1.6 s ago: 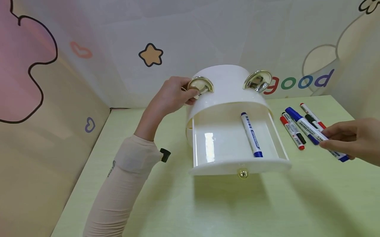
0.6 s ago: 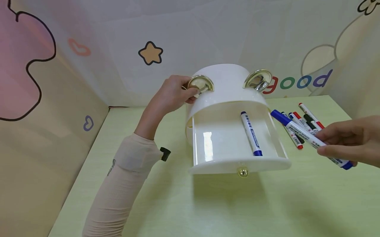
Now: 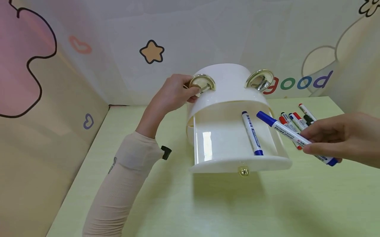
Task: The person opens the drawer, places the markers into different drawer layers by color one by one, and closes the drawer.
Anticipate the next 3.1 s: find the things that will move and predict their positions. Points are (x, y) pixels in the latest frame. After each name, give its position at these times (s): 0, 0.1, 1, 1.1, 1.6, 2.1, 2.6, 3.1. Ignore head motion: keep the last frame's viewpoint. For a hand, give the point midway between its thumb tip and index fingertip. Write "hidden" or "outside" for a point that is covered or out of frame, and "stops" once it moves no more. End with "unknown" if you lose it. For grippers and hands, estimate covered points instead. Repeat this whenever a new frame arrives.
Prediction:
blue-capped white marker: (296, 138) (294, 136) (269, 127) (267, 125) (260, 122) (254, 121) (234, 136) (234, 136)
right hand: (294, 142) (291, 141) (267, 132) (264, 131) (255, 125) (248, 120) (243, 121) (259, 123)

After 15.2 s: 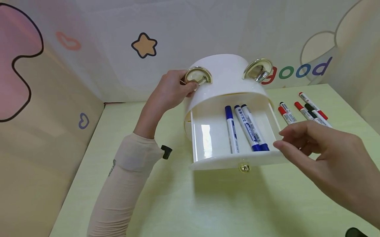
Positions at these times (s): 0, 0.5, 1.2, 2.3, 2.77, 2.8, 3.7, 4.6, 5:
white arch-fronted drawer with gold knob: (237, 137) (237, 137) (238, 137) (236, 125) (234, 118) (234, 118) (230, 110) (229, 107) (230, 107)

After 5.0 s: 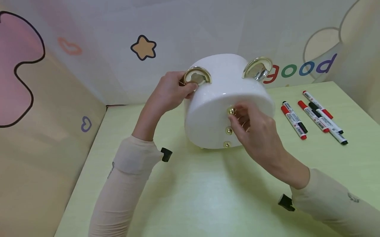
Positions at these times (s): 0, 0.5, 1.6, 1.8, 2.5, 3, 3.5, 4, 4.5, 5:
white rectangular drawer with gold knob: (229, 128) (229, 128) (230, 130) (231, 132) (235, 141) (237, 147) (239, 154) stops
right hand: (231, 116) (232, 127) (228, 131) (228, 133) (234, 152) (236, 166) (238, 178) (240, 181) (245, 182) (275, 174)

